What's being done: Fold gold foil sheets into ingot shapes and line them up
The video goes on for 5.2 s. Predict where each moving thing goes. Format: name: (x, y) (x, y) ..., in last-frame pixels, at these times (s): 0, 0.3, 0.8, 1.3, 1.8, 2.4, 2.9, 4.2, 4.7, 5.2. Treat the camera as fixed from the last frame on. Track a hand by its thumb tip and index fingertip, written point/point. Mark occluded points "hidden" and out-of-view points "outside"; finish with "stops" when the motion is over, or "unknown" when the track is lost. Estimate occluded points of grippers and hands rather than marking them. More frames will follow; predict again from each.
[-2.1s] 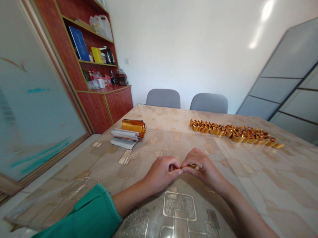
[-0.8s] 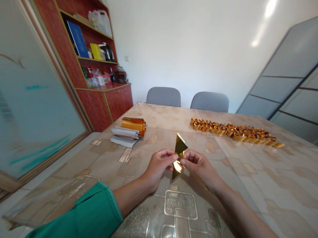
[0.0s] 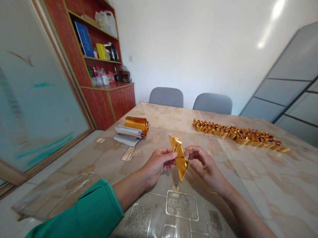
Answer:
folded gold foil ingot: (179, 158) (179, 159) (179, 161) (180, 157) (179, 152) (179, 151) (179, 150) (182, 155) (181, 154) (180, 153)
left hand: (181, 155)/(177, 156) (179, 155)/(176, 155) (180, 157)/(176, 158) (182, 158)/(177, 158) (184, 160)/(180, 160) (182, 156)/(180, 157) (182, 155)/(179, 156) (186, 162)/(185, 166) (185, 160)/(184, 163) (184, 158)/(183, 161)
right hand: (188, 161)/(184, 154) (184, 171)/(178, 158) (186, 168)/(178, 163) (187, 169)/(180, 166) (186, 158)/(188, 164) (185, 157)/(186, 162) (187, 164)/(183, 164) (182, 163)/(187, 170) (186, 156)/(188, 164) (184, 157)/(184, 160)

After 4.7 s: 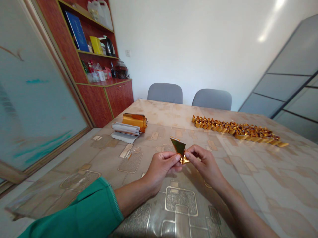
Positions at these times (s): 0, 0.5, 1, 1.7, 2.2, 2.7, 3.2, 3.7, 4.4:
left hand: (184, 156)/(183, 159) (183, 155)/(182, 158) (184, 157)/(183, 160) (179, 153)/(177, 154) (179, 153)/(177, 155) (182, 155)/(179, 153) (179, 153)/(174, 151) (183, 160)/(178, 158) (178, 151)/(171, 153)
right hand: (185, 153)/(188, 160) (184, 154)/(183, 157) (182, 156)/(184, 161) (180, 156)/(183, 161) (180, 157)/(180, 160) (180, 158)/(186, 163) (186, 152)/(186, 161) (185, 160)/(181, 160) (187, 151)/(184, 148)

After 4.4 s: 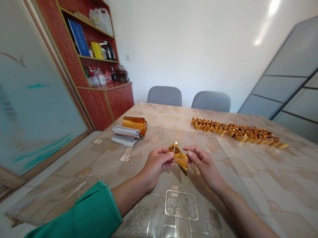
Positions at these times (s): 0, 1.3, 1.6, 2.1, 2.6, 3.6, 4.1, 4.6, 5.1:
left hand: (177, 154)/(171, 156) (178, 158)/(172, 158) (180, 158)/(173, 158) (183, 158)/(175, 159) (183, 158)/(177, 160) (183, 159)/(177, 158) (180, 157)/(173, 157) stops
right hand: (187, 154)/(184, 151) (180, 170)/(176, 167) (180, 169)/(177, 170) (181, 157)/(186, 163) (181, 159)/(187, 166) (182, 159)/(185, 163) (183, 160)/(183, 162) (183, 158)/(185, 162) (183, 159)/(184, 159)

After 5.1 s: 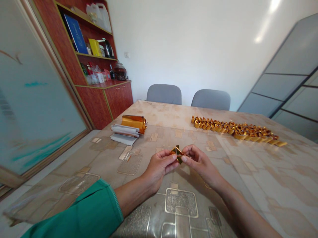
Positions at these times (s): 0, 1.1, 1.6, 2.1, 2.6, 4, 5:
folded gold foil ingot: (178, 154) (183, 164) (183, 166) (183, 168) (181, 156) (184, 157) (184, 167)
left hand: (179, 156)/(174, 155) (185, 162)/(179, 164) (185, 164)/(180, 166) (186, 165)/(180, 167) (182, 158)/(177, 159) (182, 156)/(178, 157) (185, 163)/(184, 166)
right hand: (182, 157)/(184, 157) (182, 158)/(184, 162) (182, 156)/(184, 163) (179, 159)/(182, 164) (180, 159)/(182, 161) (194, 150)/(183, 156) (189, 163)/(185, 165)

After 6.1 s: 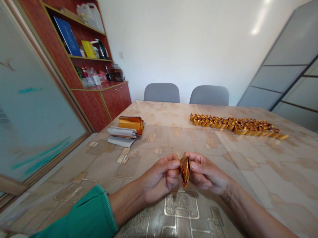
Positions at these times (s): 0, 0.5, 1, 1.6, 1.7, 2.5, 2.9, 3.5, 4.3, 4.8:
folded gold foil ingot: (185, 171) (184, 170) (180, 166) (177, 164) (177, 163) (180, 158) (181, 156) (180, 153) (177, 153) (206, 138)
left hand: (181, 164)/(177, 164) (180, 164)/(180, 155) (184, 164)/(180, 155) (181, 156)/(181, 156) (183, 160)/(181, 155) (178, 162)/(180, 147) (182, 165)/(179, 153) (181, 162)/(176, 153) (181, 160)/(174, 154) (177, 158)/(174, 152)
right hand: (190, 165)/(187, 167) (191, 164)/(185, 167) (184, 160)/(183, 166) (182, 160)/(179, 163) (182, 160)/(179, 164) (187, 156)/(188, 162) (190, 151)/(187, 156) (183, 162)/(177, 159) (181, 159)/(177, 160) (209, 142)/(206, 143)

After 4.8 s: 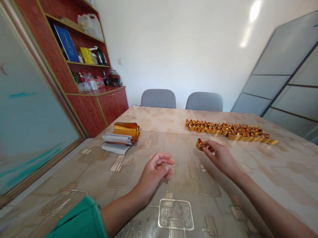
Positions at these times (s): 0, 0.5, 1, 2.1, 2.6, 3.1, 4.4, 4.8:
folded gold foil ingot: (201, 145) (227, 139) (227, 135) stops
gold foil sheet: (126, 130) (126, 130) (126, 130) (128, 129) (126, 129) (136, 127) (179, 181) (177, 179)
left hand: (172, 165)/(169, 159) (173, 167)/(173, 164) (172, 166)/(172, 165) (130, 124)/(130, 119) (123, 122)/(123, 124) (126, 121)/(130, 122) (165, 192)/(165, 193) (164, 191)/(172, 182)
right hand: (203, 148)/(201, 149) (228, 141)/(227, 141) (226, 136)/(227, 136) (194, 155)/(193, 160) (193, 157)/(192, 162) (192, 157)/(190, 147) (194, 181)/(191, 189) (189, 174)/(193, 180)

